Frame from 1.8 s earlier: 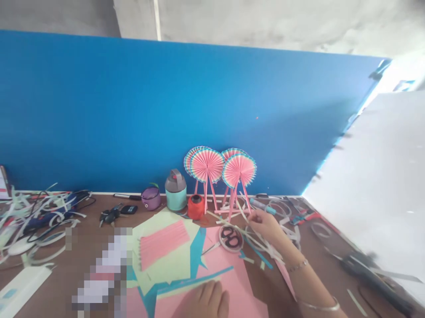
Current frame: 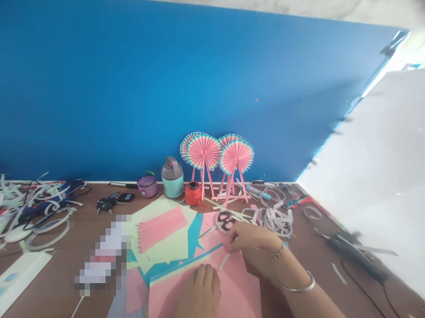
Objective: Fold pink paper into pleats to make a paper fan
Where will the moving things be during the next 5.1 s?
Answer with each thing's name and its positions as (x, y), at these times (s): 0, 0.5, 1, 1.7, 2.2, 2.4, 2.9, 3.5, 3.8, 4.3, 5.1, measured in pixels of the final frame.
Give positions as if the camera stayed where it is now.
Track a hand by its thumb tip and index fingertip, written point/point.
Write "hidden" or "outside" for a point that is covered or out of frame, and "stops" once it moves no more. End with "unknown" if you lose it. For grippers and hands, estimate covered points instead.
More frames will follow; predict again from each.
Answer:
pink paper sheet with blue and yellow borders: (189, 286) (189, 286) (189, 286) (189, 286) (189, 286) (189, 286) (189, 286) (189, 286) (189, 286) (194, 281) (219, 288)
short pale yellow paper strip: (224, 260) (215, 254) (214, 252) (213, 253) (213, 252) (213, 252) (214, 252) (214, 252) (214, 253) (214, 252) hidden
right hand: (231, 250)/(234, 251) (230, 247)/(231, 257) (228, 245)/(226, 257) (228, 246)/(228, 257) (228, 247)/(227, 258) (229, 248)/(228, 257) (228, 248)/(228, 257) (232, 248)/(232, 256) (233, 250)/(231, 256) (231, 250)/(231, 255) (229, 238)/(226, 243)

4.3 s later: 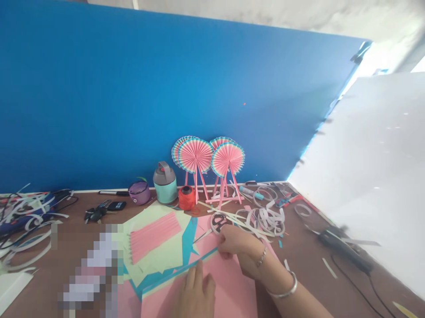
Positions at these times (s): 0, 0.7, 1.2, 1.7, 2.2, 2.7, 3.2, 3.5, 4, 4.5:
pink paper sheet with blue and yellow borders: (186, 290) (204, 285) (205, 278) (208, 273) (206, 274) (206, 273) (210, 281) (214, 287) (211, 280) (203, 265)
white tape roll: (219, 223) (219, 223) (219, 223) (219, 223) (219, 223) (219, 223) (219, 223) (219, 223) (238, 217) hidden
left hand: (206, 291)/(208, 275) (208, 243)/(208, 253) (208, 236)/(208, 245) (205, 225)/(206, 231) (206, 237)/(202, 241) (207, 234)/(198, 239) (208, 254)/(201, 252) (212, 266)/(204, 262) (210, 246)/(203, 245) (201, 222)/(198, 228)
right hand: (226, 253)/(226, 258) (223, 241)/(220, 247) (220, 222)/(218, 228) (211, 230)/(212, 233) (212, 230)/(214, 235) (217, 216)/(216, 226) (226, 228)/(216, 225) (226, 233)/(224, 237) (227, 228)/(219, 229) (224, 228)/(214, 220)

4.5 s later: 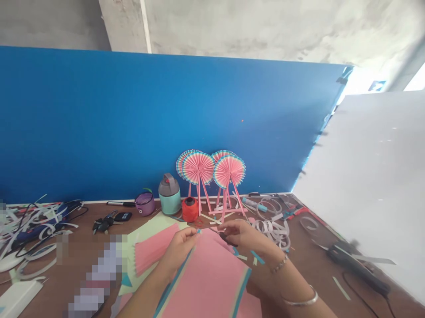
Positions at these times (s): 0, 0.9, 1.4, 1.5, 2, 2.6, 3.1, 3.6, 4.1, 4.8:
pink paper sheet with blue and yellow borders: (206, 278) (205, 276) (205, 277) (205, 277) (198, 267) (196, 258) (197, 242) (204, 222) (209, 222) (225, 271)
black-handled scissors: (224, 234) (221, 239) (221, 240) (221, 239) (231, 233) (226, 252) stops
left hand: (204, 233)/(201, 240) (203, 232)/(201, 237) (203, 232)/(202, 236) (204, 231)/(202, 237) (192, 224)/(191, 227) (179, 219)/(179, 217) (170, 216)/(169, 213) (189, 221)/(190, 218) (195, 227)/(190, 240) (200, 246)/(188, 252)
right hand: (227, 240)/(217, 232) (223, 249)/(211, 242) (226, 247)/(211, 240) (224, 248)/(212, 241) (232, 239)/(231, 233) (223, 238)/(218, 240) (220, 237)/(226, 243) (223, 224)/(222, 226) (231, 211)/(230, 206) (225, 228)/(226, 238)

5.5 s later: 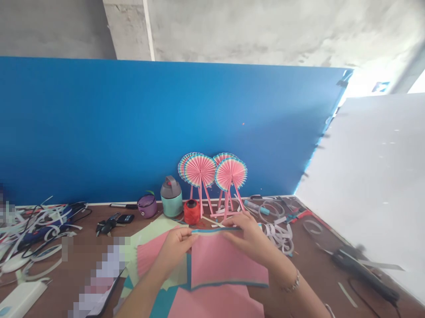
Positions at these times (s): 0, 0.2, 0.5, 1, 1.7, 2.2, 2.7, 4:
pink paper sheet with blue and yellow borders: (224, 261) (226, 262) (226, 273) (224, 276) (208, 267) (208, 254) (212, 226) (209, 255)
left hand: (202, 236)/(198, 245) (206, 239)/(204, 248) (208, 246)/(207, 255) (205, 242)/(203, 252) (185, 220)/(183, 226) (183, 219)/(182, 224) (189, 222)/(185, 210) (186, 220)/(190, 221)
right hand: (225, 233)/(223, 229) (213, 243)/(212, 237) (216, 244)/(222, 257) (218, 245)/(228, 258) (237, 230)/(242, 240) (237, 216)/(240, 226) (238, 210)/(244, 222) (232, 217)/(234, 224)

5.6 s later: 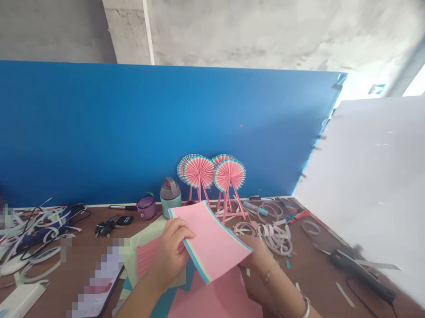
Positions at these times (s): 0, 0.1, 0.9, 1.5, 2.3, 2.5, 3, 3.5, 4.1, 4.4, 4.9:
pink paper sheet with blue and yellow borders: (210, 240) (212, 246) (201, 259) (202, 254) (202, 248) stops
left hand: (191, 237)/(194, 241) (190, 240)/(195, 246) (174, 267)/(191, 260) (177, 286)/(186, 292) (184, 286)/(188, 288) (184, 290)/(185, 293) (181, 283)/(182, 292) (178, 281)/(180, 288) (176, 284)/(182, 283) (182, 288)/(207, 285) (181, 288)/(200, 290)

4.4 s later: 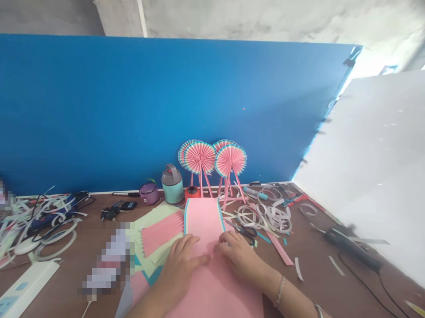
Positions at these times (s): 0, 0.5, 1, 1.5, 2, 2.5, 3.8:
pink paper sheet with blue and yellow borders: (204, 228) (204, 228) (204, 228) (205, 228) (204, 228) (204, 228) (188, 237)
left hand: (186, 263)/(209, 260) (185, 263)/(203, 264) (186, 257)/(189, 260) (185, 255)/(188, 258) (181, 260)/(195, 265) (171, 261)/(188, 268) (176, 268)/(181, 274)
right hand: (229, 252)/(216, 254) (226, 254)/(214, 259) (233, 253)/(220, 255) (234, 250)/(228, 254) (234, 251)/(229, 259) (238, 256)/(233, 258) (231, 262)/(222, 256)

